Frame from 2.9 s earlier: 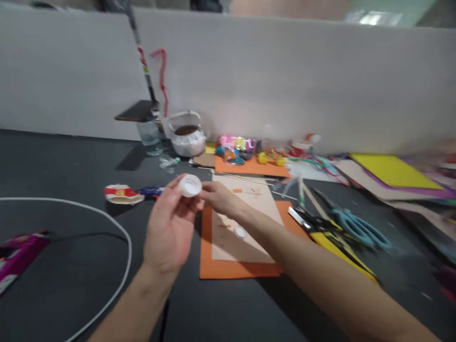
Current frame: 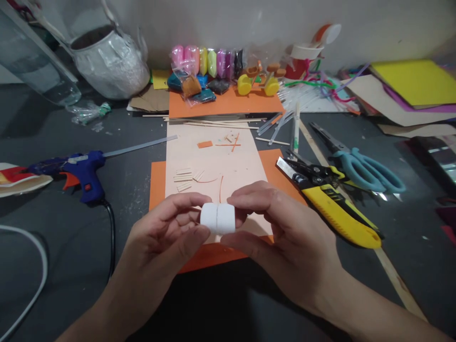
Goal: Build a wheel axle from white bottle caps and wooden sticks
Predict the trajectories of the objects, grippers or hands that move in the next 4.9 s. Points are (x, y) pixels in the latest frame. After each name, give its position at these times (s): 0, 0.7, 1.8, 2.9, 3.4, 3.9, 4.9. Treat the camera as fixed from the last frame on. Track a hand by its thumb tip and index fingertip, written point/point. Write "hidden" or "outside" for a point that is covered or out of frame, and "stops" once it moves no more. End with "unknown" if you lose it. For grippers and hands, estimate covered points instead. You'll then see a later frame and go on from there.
left hand: (207, 222)/(211, 202) (204, 213)/(208, 203) (204, 208)/(212, 213) (210, 216)/(214, 226) (210, 216)/(212, 225) (210, 215)/(209, 224) (207, 212)/(207, 207)
right hand: (217, 233)/(228, 212) (220, 227)/(221, 193) (226, 227)/(224, 193) (222, 223)/(224, 215) (219, 236)/(222, 214) (221, 235)/(222, 213) (220, 229)/(223, 214)

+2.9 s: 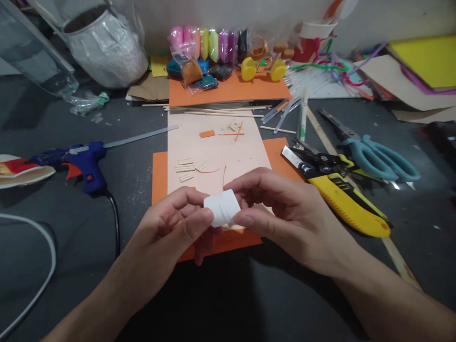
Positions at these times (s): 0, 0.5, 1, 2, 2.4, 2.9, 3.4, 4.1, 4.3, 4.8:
left hand: (214, 203)/(219, 213) (214, 203)/(216, 213) (215, 201)/(213, 212) (211, 198)/(210, 196) (211, 199)/(210, 206) (222, 210)/(213, 197) (216, 204)/(212, 202) (219, 206)/(214, 203) (214, 203)/(214, 208) (216, 207)/(215, 208)
right hand: (227, 210)/(229, 202) (224, 222)/(227, 200) (226, 222)/(227, 200) (225, 215)/(227, 201) (223, 216)/(226, 200) (225, 214)/(228, 202) (220, 222)/(226, 204) stops

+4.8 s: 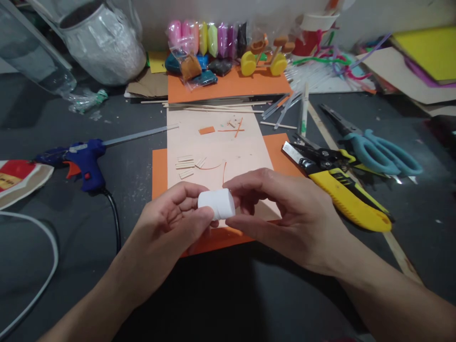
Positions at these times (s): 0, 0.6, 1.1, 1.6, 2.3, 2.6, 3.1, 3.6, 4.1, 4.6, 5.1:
white bottle cap: (207, 204) (217, 195) (205, 195) (206, 193) (201, 201) (203, 204) (203, 203) (203, 206) (202, 205) (199, 201) (211, 214)
white bottle cap: (225, 203) (234, 192) (220, 204) (213, 209) (210, 216) (211, 218) (211, 219) (212, 221) (210, 220) (207, 218) (213, 229)
left hand: (216, 203)/(215, 203) (215, 215)/(203, 180) (213, 213)/(204, 186) (206, 215)/(199, 183) (208, 217)/(207, 187) (212, 218)/(212, 190) (211, 216)/(210, 190) (214, 217)/(209, 192) (213, 216)/(208, 192) (206, 221)/(201, 192) (207, 215)/(215, 205)
right hand: (221, 218)/(227, 200) (231, 200)/(237, 189) (201, 216)/(224, 203) (237, 210)/(224, 197) (238, 206)/(225, 201) (237, 212)/(224, 202) (232, 216)/(220, 202) (233, 218)/(218, 204) (233, 217)/(222, 214) (237, 204)/(245, 213) (226, 215)/(223, 220)

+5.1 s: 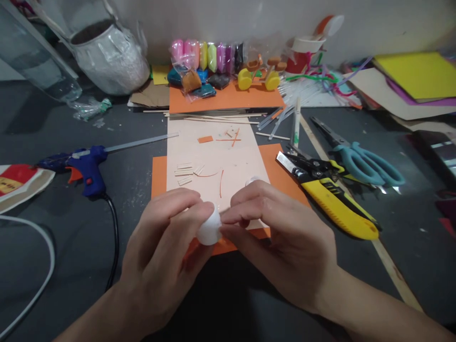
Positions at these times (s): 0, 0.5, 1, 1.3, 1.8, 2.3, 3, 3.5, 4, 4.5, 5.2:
white bottle cap: (207, 220) (209, 223) (199, 209) (201, 212) (216, 205) (217, 208) (218, 205) (219, 205) (221, 207) (220, 206) (233, 228)
white bottle cap: (209, 235) (211, 237) (207, 223) (209, 227) (219, 224) (221, 227) (219, 225) (218, 225) (219, 226) (210, 224) (213, 233)
left hand: (204, 222)/(211, 212) (199, 227)/(216, 212) (206, 217)/(208, 197) (206, 221)/(204, 196) (208, 227)/(206, 197) (212, 231)/(214, 204) (205, 231)/(212, 201) (210, 231)/(215, 199) (214, 238)/(215, 196) (206, 219)/(213, 194) (210, 218)/(219, 208)
right hand: (221, 222)/(218, 226) (228, 226)/(221, 239) (246, 202)/(249, 225) (234, 203)/(230, 186) (218, 231)/(217, 203) (220, 237)/(217, 203) (217, 233)/(218, 204) (213, 241)/(217, 192) (216, 236)/(220, 202) (212, 253)/(214, 192) (219, 253)/(216, 209)

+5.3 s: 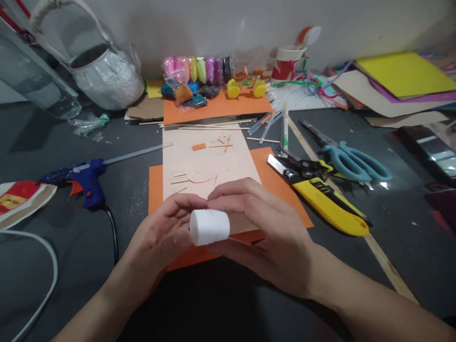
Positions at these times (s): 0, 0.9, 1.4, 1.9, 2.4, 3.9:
blue hot glue gun: (85, 179) (85, 179) (85, 179) (85, 179) (85, 179) (38, 138)
white bottle cap: (219, 225) (209, 208) (199, 202) (189, 204) stops
white bottle cap: (201, 228) (194, 208) (189, 205) (179, 207) stops
white bottle cap: (224, 206) (224, 206) (236, 201) (219, 215) (217, 246) hidden
left hand: (199, 227)/(205, 207) (201, 216)/(191, 196) (189, 210)/(185, 201) (194, 221)/(195, 204) (208, 245)/(234, 226) unknown
right hand: (208, 245)/(205, 212) (216, 221)/(217, 196) (238, 205)/(240, 208) (219, 221)/(211, 206) (216, 279)/(198, 227) (84, 162)/(103, 155)

